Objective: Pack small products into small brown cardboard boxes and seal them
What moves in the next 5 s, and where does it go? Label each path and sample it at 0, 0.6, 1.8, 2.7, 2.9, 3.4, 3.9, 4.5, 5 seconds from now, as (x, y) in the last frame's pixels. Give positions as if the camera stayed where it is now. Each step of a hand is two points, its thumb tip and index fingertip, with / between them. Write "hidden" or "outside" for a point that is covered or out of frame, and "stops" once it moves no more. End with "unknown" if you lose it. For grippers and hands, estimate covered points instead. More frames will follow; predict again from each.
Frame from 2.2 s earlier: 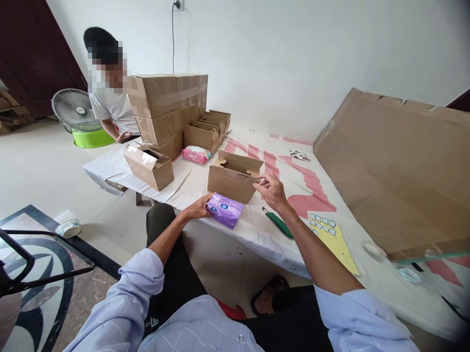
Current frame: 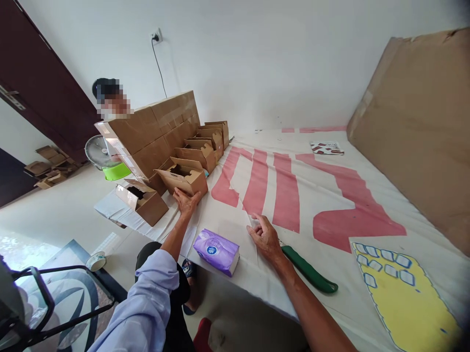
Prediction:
purple tissue pack: (217, 251) (217, 251) (217, 251) (224, 254) (212, 229) (196, 176) stops
small brown cardboard box: (182, 179) (179, 179) (193, 162) stops
small brown cardboard box: (142, 201) (142, 201) (142, 201) (142, 201) (142, 201) (142, 201) (142, 201) (163, 208) (166, 205)
left hand: (199, 192)/(175, 185) (193, 195)/(174, 186) (207, 176)/(192, 169) (207, 265)/(229, 242) (200, 231)/(211, 219) (188, 182)/(190, 168) (206, 183)/(200, 173) (154, 197)/(152, 189) (136, 197)/(133, 192)
right hand: (249, 226)/(248, 215) (249, 227)/(249, 216) (250, 227)/(250, 219) (250, 226)/(249, 218) (250, 226)/(249, 218) (250, 226)/(249, 218) (249, 225)/(249, 218) (248, 224)/(250, 217) (237, 224)/(238, 216)

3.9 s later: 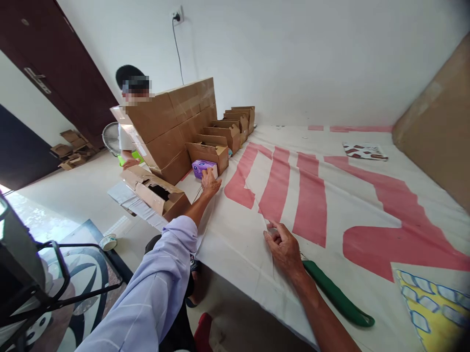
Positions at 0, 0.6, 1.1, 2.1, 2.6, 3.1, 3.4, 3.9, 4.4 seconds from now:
small brown cardboard box: (163, 198) (166, 203) (167, 201) (214, 261) (212, 266) (207, 269) stops
left hand: (220, 179)/(215, 168) (166, 190)/(165, 181) (148, 188)/(145, 182) (193, 246)/(194, 229) (193, 247)/(197, 231) (194, 247)/(198, 226) (194, 247)/(198, 227) (194, 246)/(198, 227) (194, 247)/(198, 232)
right hand: (266, 231)/(266, 223) (265, 230)/(267, 223) (253, 229)/(254, 219) (259, 264)/(266, 241) (262, 258)/(267, 246) (238, 235)/(235, 219) (221, 228)/(218, 226) (220, 229)/(221, 225) (221, 223)/(227, 229)

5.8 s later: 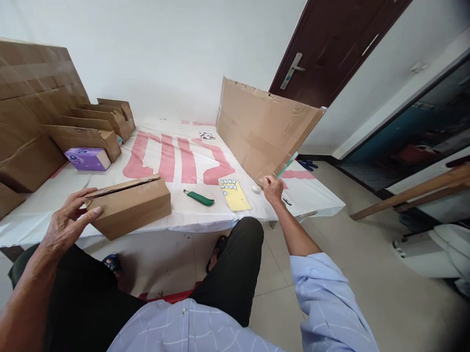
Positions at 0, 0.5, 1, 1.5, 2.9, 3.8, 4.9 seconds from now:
small brown cardboard box: (130, 205) (129, 206) (129, 206) (129, 206) (133, 196) (131, 195) (136, 209)
left hand: (102, 207)/(100, 203) (101, 207)/(98, 205) (103, 207)/(99, 204) (103, 206)/(99, 204) (84, 189)/(102, 184) (127, 205)/(105, 179) (91, 237)/(80, 202)
right hand: (262, 179)/(259, 181) (263, 183)/(260, 185) (256, 186)/(254, 189) (253, 190)/(251, 192) (194, 171)/(193, 165) (152, 205)/(149, 206) (161, 214)/(163, 199)

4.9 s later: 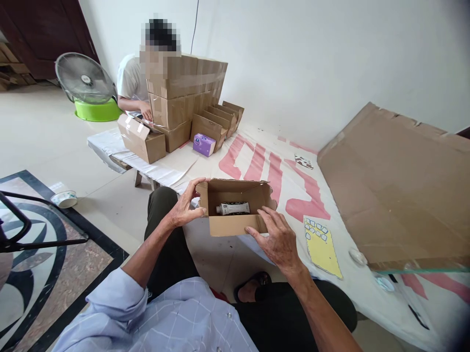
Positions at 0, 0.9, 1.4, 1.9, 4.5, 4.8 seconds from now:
small brown cardboard box: (236, 206) (232, 201) (237, 202) (241, 200) (237, 192) (238, 192)
white and green drink carton: (234, 208) (229, 208) (231, 206) (231, 199) (233, 192) (234, 188)
left hand: (205, 209)/(208, 180) (214, 228)/(208, 177) (217, 218)/(219, 182) (217, 212)/(221, 178) (218, 205)/(222, 171) (218, 205)/(222, 171)
right hand: (250, 222)/(256, 209) (237, 211)/(230, 206) (228, 206)/(224, 196) (231, 201)/(230, 195) (237, 199)/(227, 191) (237, 195)/(231, 188)

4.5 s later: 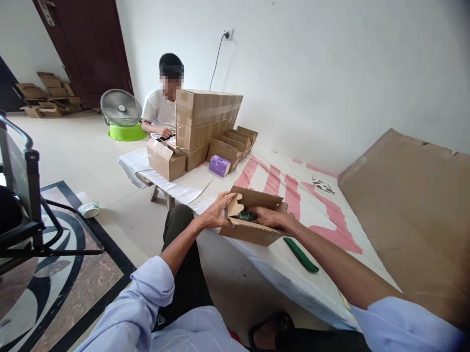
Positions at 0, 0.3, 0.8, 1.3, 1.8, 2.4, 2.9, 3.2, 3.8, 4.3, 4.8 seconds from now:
small brown cardboard box: (254, 217) (255, 217) (255, 217) (255, 218) (253, 217) (278, 213) stops
white and green drink carton: (248, 215) (250, 212) (251, 213) (252, 216) (276, 203) (259, 224) (219, 217) (224, 193) (215, 200) (225, 171) (229, 167)
left hand: (233, 228)/(238, 194) (234, 228)/(238, 194) (235, 230)/(236, 193) (235, 230)/(235, 192) (233, 225)/(233, 189) (238, 212)/(238, 193) (222, 211)/(211, 199) (220, 192)/(208, 173) (214, 203)/(207, 194) (218, 180)/(212, 158) (221, 176)/(215, 150)
right hand: (253, 223)/(242, 214) (253, 219)/(246, 211) (253, 220)/(247, 212) (254, 223)/(248, 215) (272, 206)/(267, 191) (257, 223)/(249, 209) (229, 222)/(230, 210) (235, 198)/(240, 191) (223, 204)/(224, 195) (235, 182)/(242, 164) (239, 178)/(246, 160)

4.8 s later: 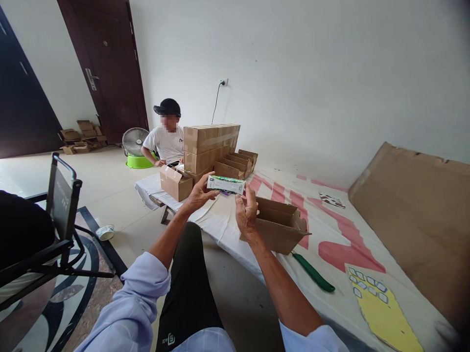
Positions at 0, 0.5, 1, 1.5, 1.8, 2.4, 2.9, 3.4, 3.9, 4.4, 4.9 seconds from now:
small brown cardboard box: (279, 226) (279, 226) (279, 226) (279, 226) (279, 226) (276, 227) (267, 227) (239, 195) (218, 184) (221, 182) (224, 182)
white and green drink carton: (226, 185) (223, 188) (219, 203) (219, 222) stops
left hand: (222, 193)/(216, 172) (220, 195)/(215, 178) (216, 206)/(212, 193) (220, 215)/(217, 210) (217, 216)/(215, 213) (251, 232)/(251, 204) (245, 228)/(244, 204) (217, 198)/(220, 182) (216, 202)/(206, 191) (224, 203)/(210, 194) (224, 201)/(211, 190)
right hand: (237, 194)/(242, 179) (232, 197)/(236, 183) (225, 213)/(231, 200) (238, 248)/(236, 239) (282, 252)/(287, 246) (286, 252)/(289, 244) (277, 259)/(283, 246) (245, 218)/(249, 211) (236, 219)/(235, 212) (254, 240)/(250, 241) (254, 239)/(251, 241)

